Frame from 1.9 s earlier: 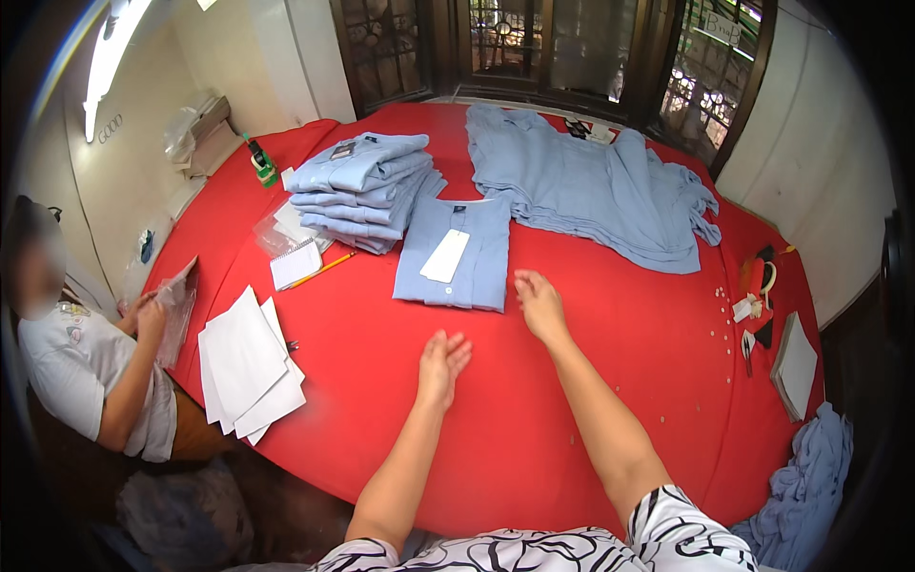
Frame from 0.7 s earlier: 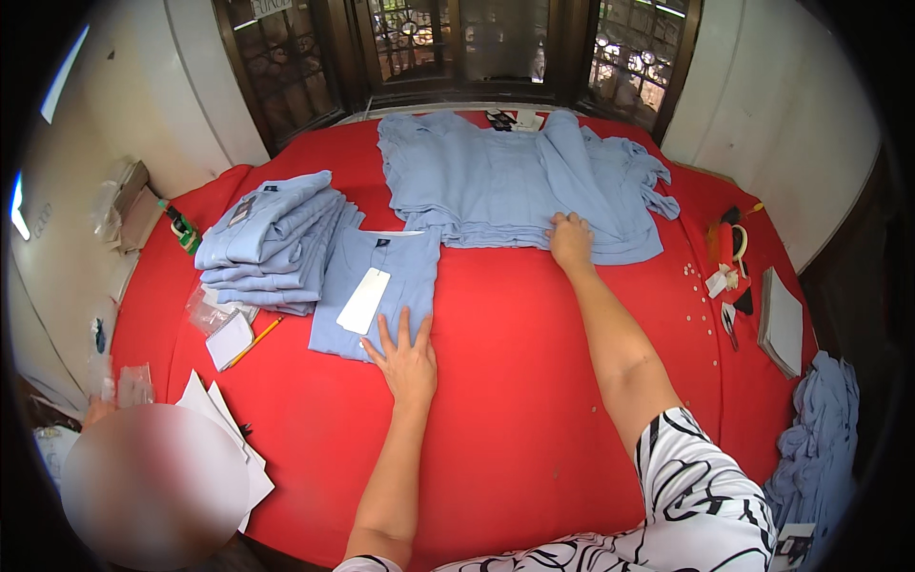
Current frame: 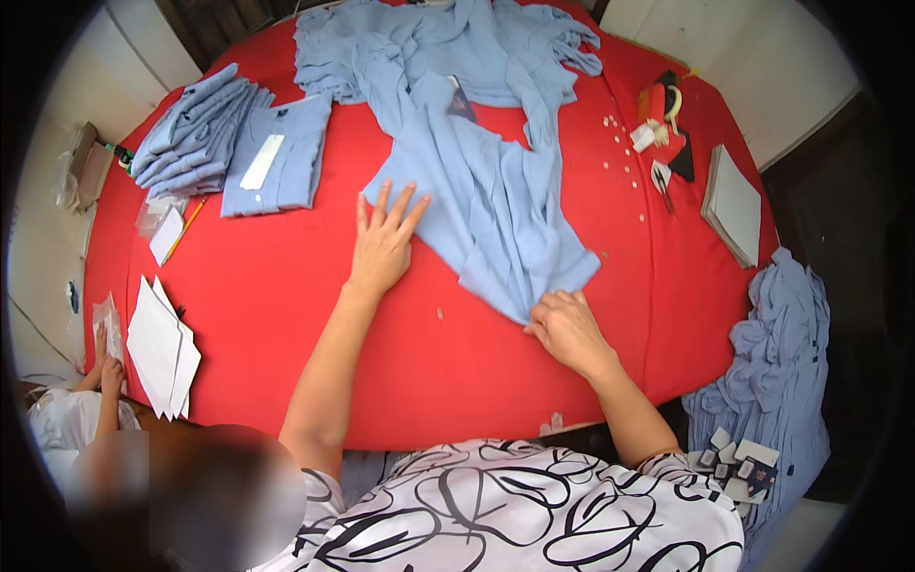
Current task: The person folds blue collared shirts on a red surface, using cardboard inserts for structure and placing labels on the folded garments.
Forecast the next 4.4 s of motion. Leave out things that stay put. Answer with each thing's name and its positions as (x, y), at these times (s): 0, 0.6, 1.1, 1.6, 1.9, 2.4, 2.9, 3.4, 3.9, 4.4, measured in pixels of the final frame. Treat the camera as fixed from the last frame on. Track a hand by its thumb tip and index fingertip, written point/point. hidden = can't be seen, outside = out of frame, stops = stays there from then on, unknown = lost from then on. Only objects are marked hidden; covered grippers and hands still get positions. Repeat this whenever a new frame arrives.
blue long-sleeved shirt: (479, 193) (469, 305) (454, 297) (483, 316) (529, 381) (549, 367) (518, 447) (459, 339) (454, 334) (457, 330)
small white buttons: (618, 146) (618, 146) (618, 146) (618, 146) (618, 146) (618, 146) (618, 146) (618, 146) (612, 126) (611, 124)
left hand: (403, 229)/(422, 204) (373, 379)/(376, 353) (382, 377)/(379, 355) (449, 386)/(444, 362) (515, 395)/(516, 362) (514, 253)/(495, 235) (184, 349)/(181, 305) (329, 280)/(313, 270) (321, 294)/(306, 282) (321, 289)/(302, 269)
right hand: (532, 329)/(538, 323) (544, 332)/(543, 311) (541, 399)/(549, 397) (601, 396)/(609, 368) (561, 293)/(570, 268) (623, 375)/(616, 372) (689, 287)/(683, 278) (594, 208)/(632, 199) (579, 134)/(615, 129) (587, 115)/(613, 109)

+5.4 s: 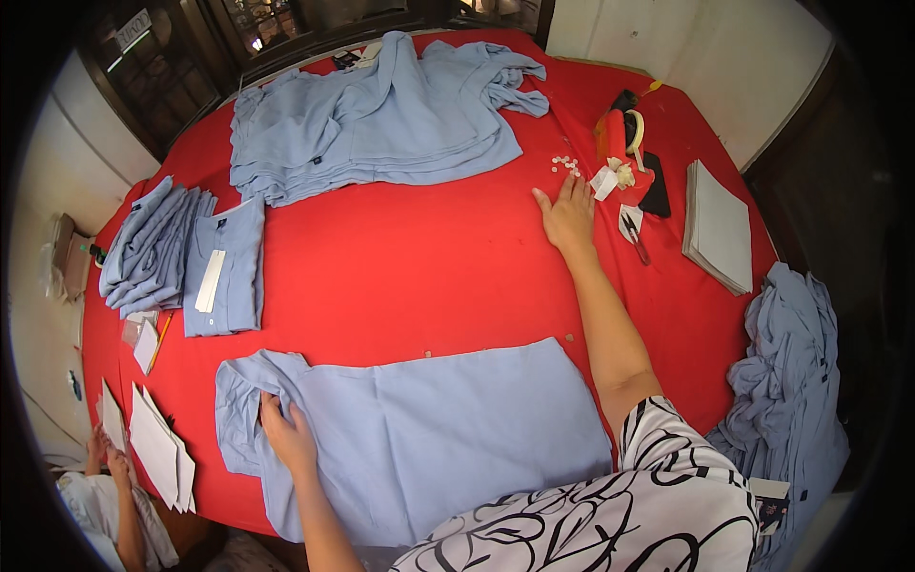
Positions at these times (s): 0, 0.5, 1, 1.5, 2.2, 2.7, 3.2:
blue long-sleeved shirt: (422, 436) (424, 432) (420, 427) (429, 397) (405, 305) (437, 341) (424, 354)
left hand: (289, 407)/(276, 401) (292, 410)/(279, 403) (273, 398)/(245, 388) (194, 352)/(191, 343) (308, 496)/(298, 499) (312, 546)/(297, 532) (259, 450)/(251, 440)
right hand: (535, 189)/(573, 172) (515, 190)/(547, 165) (571, 222)/(576, 185) (654, 264)/(656, 272) (585, 443)/(601, 435) (664, 447)/(666, 447) (597, 500)/(585, 498)

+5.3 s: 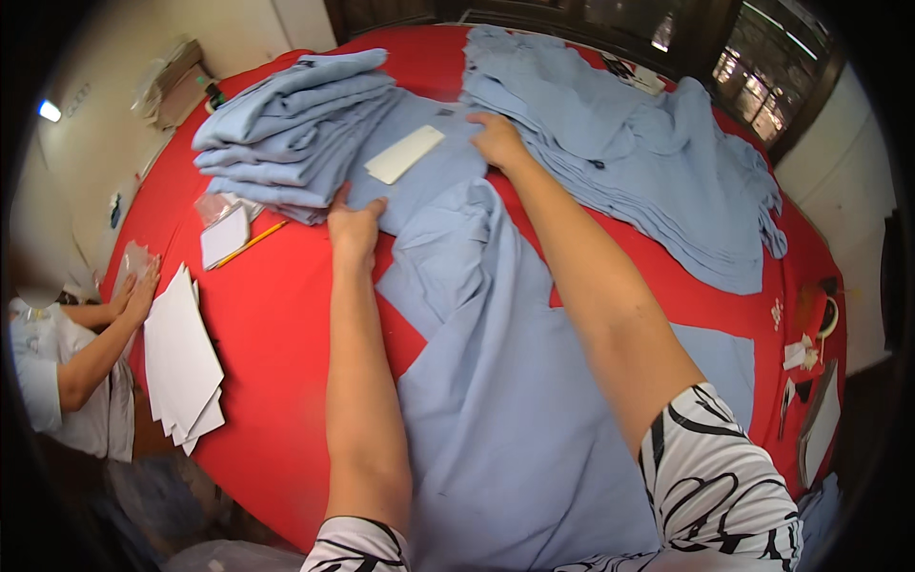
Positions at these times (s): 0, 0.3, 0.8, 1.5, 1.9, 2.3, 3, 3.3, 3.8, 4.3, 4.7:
blue long-sleeved shirt: (536, 415) (536, 415) (536, 415) (545, 405) (539, 423) (547, 433) (516, 448) (539, 469) stops
cardboard insert sheet: (821, 423) (821, 423) (821, 423) (821, 423) (816, 408) (853, 397) (647, 522) (411, 485) (415, 461) stops
pile of unfolded blue shirts: (629, 154) (629, 154) (634, 143) (651, 138) stops
left hand: (383, 199)/(348, 184) (363, 207)/(331, 196) (548, 176)/(553, 136) (425, 278)/(400, 246) (417, 257)/(383, 241) (358, 352)/(358, 338) (309, 487)/(296, 476) (324, 497)/(309, 490) (325, 500)/(313, 493) (313, 518)/(300, 508) unknown
right hand: (473, 141)/(469, 117) (499, 189)/(498, 148) (675, 219)/(686, 193) (824, 348)/(831, 343) (799, 396)/(806, 400) (843, 424)/(850, 411) (708, 506)/(705, 487) (498, 446)/(485, 416) (472, 405)/(459, 377) stops

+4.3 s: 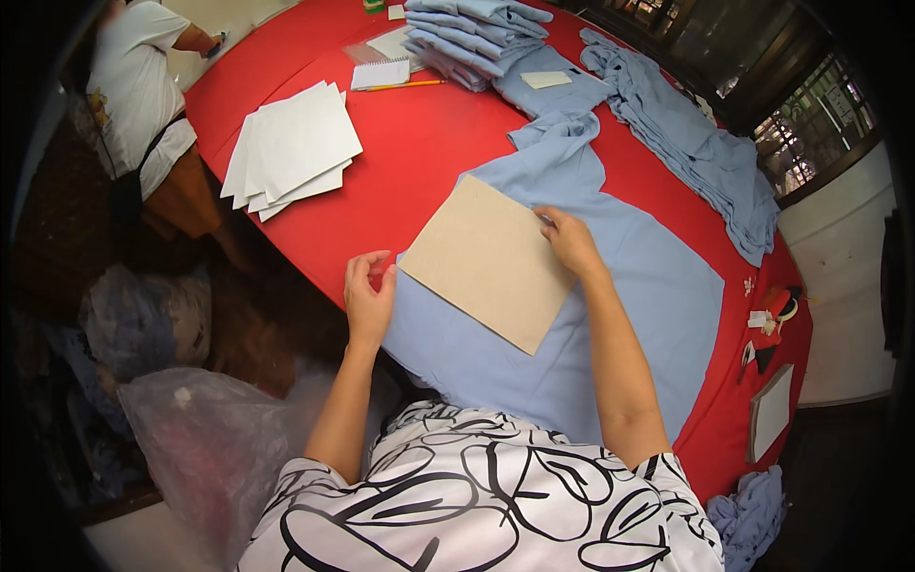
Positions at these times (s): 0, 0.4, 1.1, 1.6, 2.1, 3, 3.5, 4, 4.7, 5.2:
cardboard insert sheet: (489, 263) (493, 261) (495, 266) (503, 262) (538, 329) stops
left hand: (401, 274)/(394, 262) outside (501, 244)/(497, 209) (496, 254)/(489, 215) (490, 254)/(484, 215) (490, 256)/(486, 217) (493, 271)/(485, 222) (468, 260)/(481, 230) (489, 272)/(478, 216) (489, 274)/(477, 218)
right hand: (544, 228)/(539, 211) (543, 231)/(537, 214) (541, 229)/(532, 214) (655, 298)/(663, 285) (687, 377)/(702, 372) (639, 283)/(642, 266) (576, 159)/(584, 153) (510, 215)/(513, 189) (594, 146)/(603, 128) (569, 178)/(569, 177)

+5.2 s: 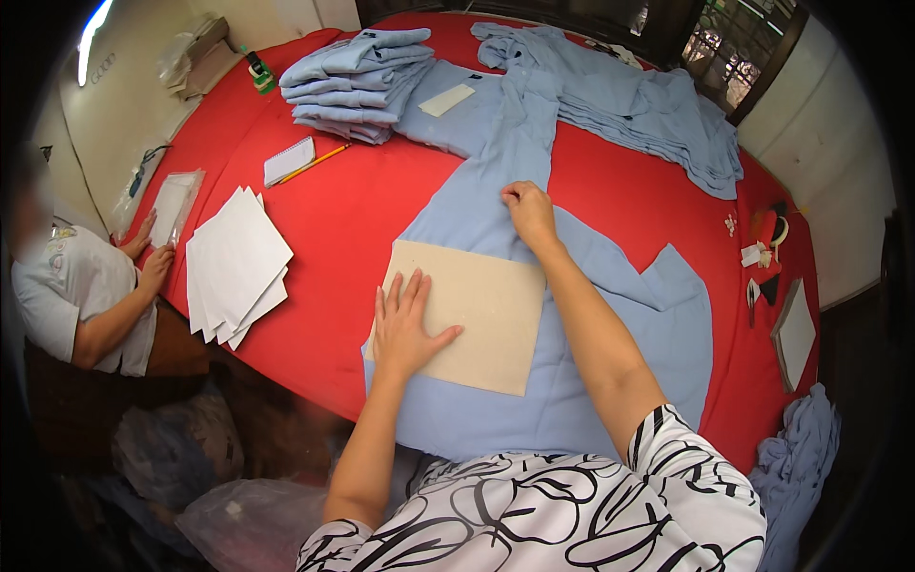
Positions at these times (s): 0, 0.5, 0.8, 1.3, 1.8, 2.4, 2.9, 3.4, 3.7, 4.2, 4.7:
blue long-sleeved shirt: (550, 332) (552, 323) (552, 335) (540, 366) (557, 365) (560, 368) (546, 366) stops
left hand: (456, 329)/(424, 278) (456, 330)/(428, 279) (461, 326)/(428, 277) (447, 328)/(431, 285) (449, 329)/(413, 274) (434, 330)/(427, 295) (416, 326)/(424, 294) (420, 327)/(423, 296) (411, 325)/(427, 305) (421, 329)/(429, 307) (418, 330)/(428, 305)
right hand: (505, 195)/(506, 193) (367, 253)/(372, 238) (491, 163)/(518, 153) (490, 351)/(481, 341) (597, 258)/(583, 240) (714, 390)/(719, 385) (692, 339)/(705, 321) (625, 343)/(634, 322) (424, 394)/(413, 379) (512, 486)/(500, 480) (608, 399)/(614, 381)

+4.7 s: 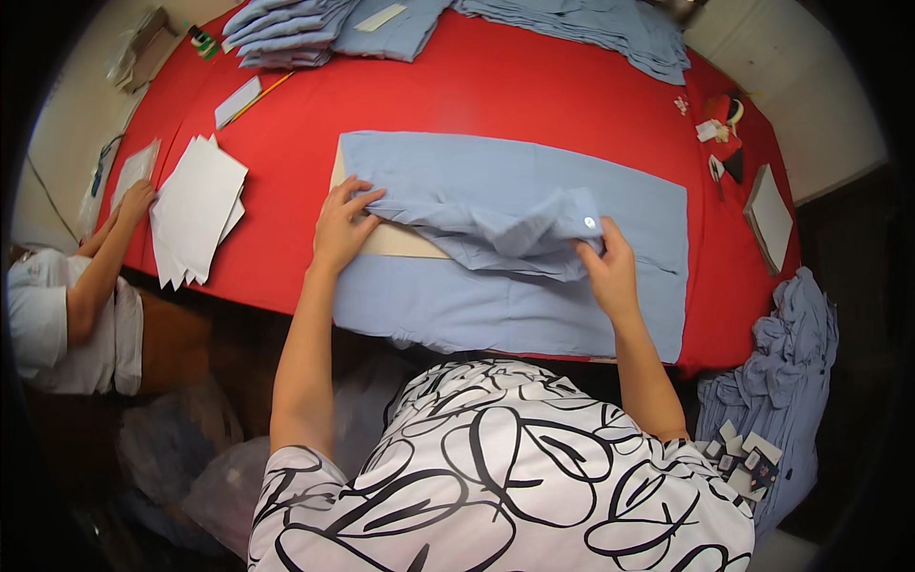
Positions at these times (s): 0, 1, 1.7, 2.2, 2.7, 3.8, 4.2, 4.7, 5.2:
blue long-sleeved shirt: (508, 250) (525, 249) (518, 247) (512, 225) (517, 235) (517, 241) stops
left hand: (373, 219)/(380, 192) (482, 312)/(489, 301) (419, 260)/(403, 260) (437, 243)/(422, 236) (465, 233)/(456, 219) (472, 231)/(467, 225) (470, 229)/(466, 225) (462, 225)/(459, 220) (466, 239)/(449, 224)
right hand: (576, 252)/(579, 234) (537, 294)/(534, 288) (534, 334)/(528, 327) (542, 275)/(539, 273) (489, 227)/(478, 217) (486, 225)/(485, 220) (486, 225)/(484, 221) (478, 226)/(478, 225) (469, 238)/(473, 232)

